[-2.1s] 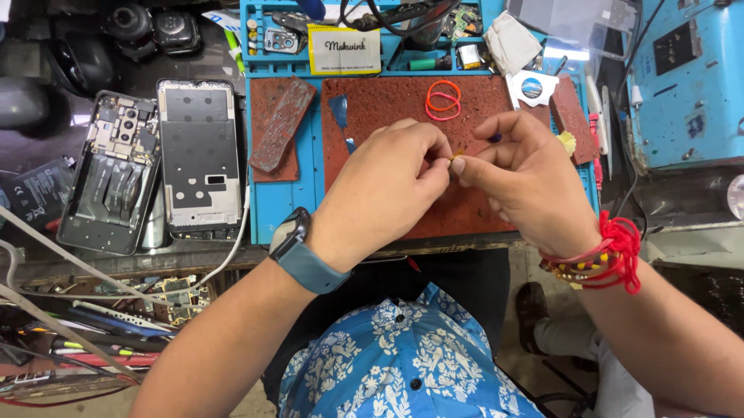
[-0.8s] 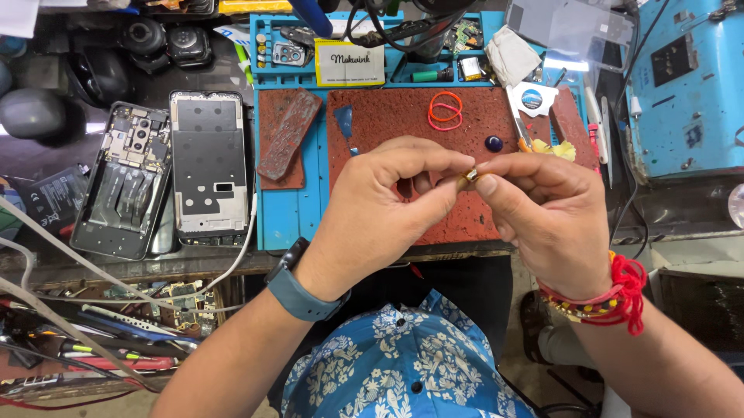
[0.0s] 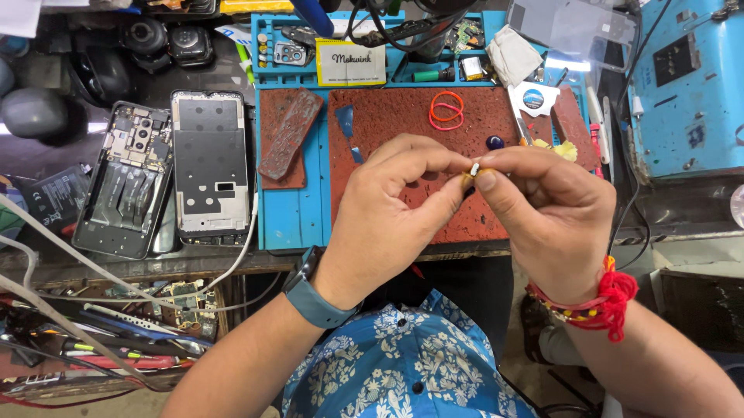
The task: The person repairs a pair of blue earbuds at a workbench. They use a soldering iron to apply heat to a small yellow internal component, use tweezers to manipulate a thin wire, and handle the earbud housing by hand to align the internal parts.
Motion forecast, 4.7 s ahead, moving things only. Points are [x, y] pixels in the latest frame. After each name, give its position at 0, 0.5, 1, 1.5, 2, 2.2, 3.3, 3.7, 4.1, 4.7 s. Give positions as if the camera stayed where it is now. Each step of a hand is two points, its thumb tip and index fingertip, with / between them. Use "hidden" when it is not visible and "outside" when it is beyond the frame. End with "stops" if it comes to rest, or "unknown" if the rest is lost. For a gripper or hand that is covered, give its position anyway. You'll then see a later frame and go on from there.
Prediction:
blue earbud housing with yellow component: [471, 173] [466, 178] [473, 195] [461, 193] [462, 213] [461, 226] [461, 236] [451, 233] [450, 234] [450, 248]
left hand: [459, 186]/[464, 161] [459, 190]/[465, 161] [463, 199]/[476, 167] [468, 211]/[478, 171] [453, 207]/[443, 189] [464, 216]/[440, 201] [431, 223]/[449, 204] [433, 244]/[442, 221] [432, 251]/[439, 235] [432, 266]/[438, 250]
right hand: [488, 179]/[490, 162] [492, 183]/[491, 166] [494, 189]/[491, 182] [487, 185]/[500, 173] [476, 205]/[485, 188] [478, 216]/[476, 201] [487, 225]/[483, 218] [484, 233]/[482, 223] [481, 250]/[478, 236] [473, 251]/[472, 239]

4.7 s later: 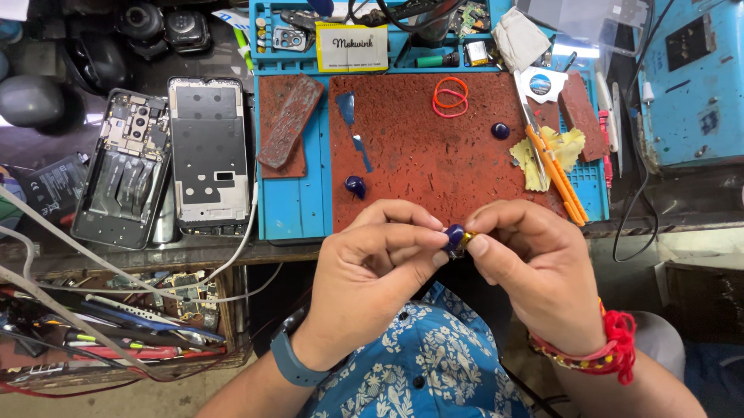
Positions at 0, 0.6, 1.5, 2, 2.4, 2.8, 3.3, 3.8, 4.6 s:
blue earbud housing with yellow component: [456, 239] [450, 241] [451, 242] [452, 252] [449, 250] [443, 248] [445, 252] [452, 255] [452, 260]
left hand: [436, 258]/[443, 242] [430, 256]/[434, 236] [433, 255]/[444, 228] [440, 266]/[448, 239] [443, 264]/[448, 239] [429, 255]/[431, 235] [433, 266]/[432, 243] [442, 274]/[441, 244] [447, 280]/[443, 254]
right hand: [480, 242]/[478, 229] [467, 246]/[465, 226] [470, 259]/[473, 244] [467, 261]/[467, 242] [464, 265]/[463, 245] [458, 289]/[474, 239] [464, 279]/[477, 254] [469, 267]/[480, 256] [465, 273]/[470, 255]

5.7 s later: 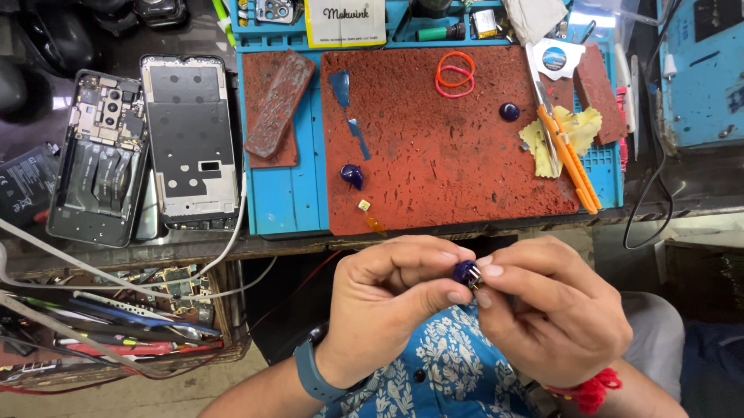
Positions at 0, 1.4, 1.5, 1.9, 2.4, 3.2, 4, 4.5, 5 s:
blue earbud housing with yellow component: [466, 273] [474, 287] [475, 292] [473, 275] [489, 305] [504, 297] [481, 269] [490, 231] [479, 225]
left hand: [454, 294]/[450, 263] [471, 317]/[463, 284] [471, 321]/[464, 288] [471, 304]/[467, 269] [482, 312]/[453, 280] [471, 317]/[477, 301] [465, 280]/[433, 210] [403, 136]/[417, 101] [436, 211]/[431, 180]
right hand: [480, 281]/[493, 263] [484, 292]/[485, 272] [484, 296]/[488, 275] [483, 283]/[490, 266] [503, 321]/[508, 292] [501, 305]/[528, 284] [480, 272]/[517, 281] [493, 237]/[522, 238] [483, 235]/[513, 232]

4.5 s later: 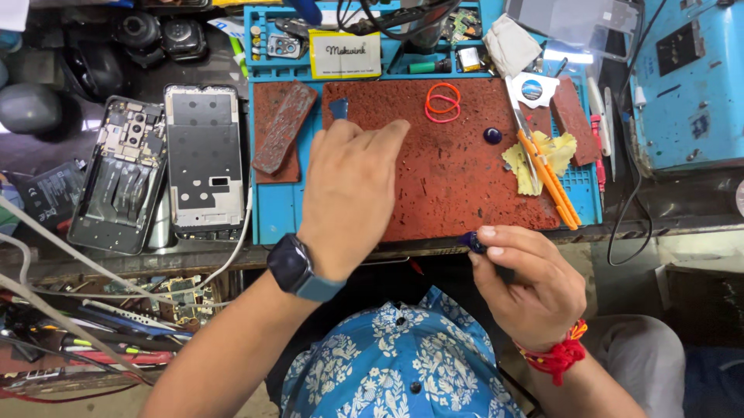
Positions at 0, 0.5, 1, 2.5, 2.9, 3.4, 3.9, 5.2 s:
blue earbud housing with yellow component: [472, 242] [461, 236] [422, 260] [440, 268] [437, 274] [436, 277] [441, 280] [437, 288]
blue oval earbud cap: [493, 136] [493, 136] [493, 136] [481, 273] [458, 276] [454, 278] [458, 284] [458, 291]
left hand: [391, 156]/[403, 125] [420, 222]/[415, 194] [422, 273]/[422, 251] [435, 290]/[431, 261] [440, 294]/[430, 262] [441, 297]/[432, 267] [445, 305]/[439, 267] [444, 313]/[436, 274]
right hand: [476, 248]/[499, 247] [466, 246]/[491, 242] [430, 269]/[462, 261] [492, 280]/[487, 255] [468, 283]/[464, 260] [458, 288]/[458, 255] [464, 294]/[466, 268] [466, 302]/[466, 277]

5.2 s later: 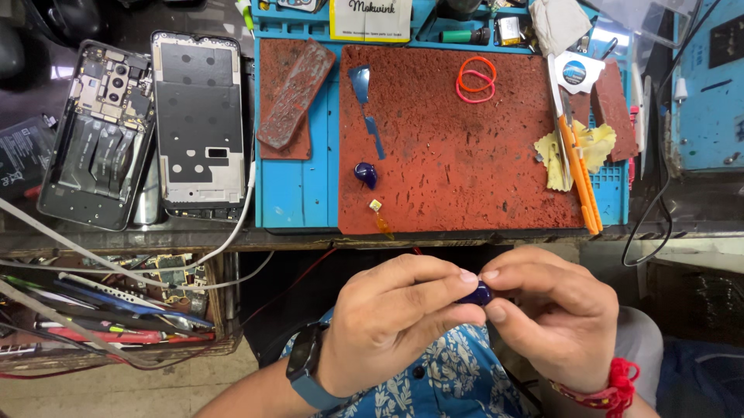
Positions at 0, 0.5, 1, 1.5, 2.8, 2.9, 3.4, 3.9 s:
blue earbud housing with yellow component: [472, 296] [473, 293] [470, 291] [471, 301] [477, 306] [479, 308] [487, 310] [460, 247]
blue oval earbud cap: [484, 294] [486, 290] [537, 263] [522, 278] hidden hidden hidden hidden
left hand: [477, 323]/[473, 281] [477, 316]/[472, 279] [471, 312]/[465, 275] [474, 324]/[464, 285] [477, 331]/[471, 298] [477, 334]/[475, 301] [479, 333]/[477, 301] [458, 263]/[459, 233]
right hand: [491, 305]/[494, 279] [491, 304]/[497, 267] [542, 286]/[534, 247] [476, 300]/[499, 286] [484, 312]/[504, 290] [484, 313]/[504, 291] [488, 312]/[506, 291] [487, 235]/[499, 212]

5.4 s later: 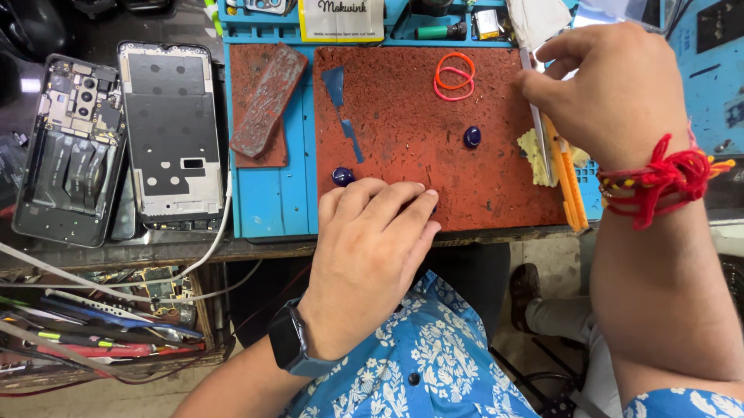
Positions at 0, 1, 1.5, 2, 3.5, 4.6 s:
metal tweezers: [536, 114] [568, 124] [528, 243] [523, 242] [517, 249] [515, 252]
right hand: [530, 78]/[543, 59] [540, 127]/[560, 115] [488, 231]/[515, 237] [483, 232]/[513, 236] [476, 236]/[507, 245] [474, 235]/[505, 246]

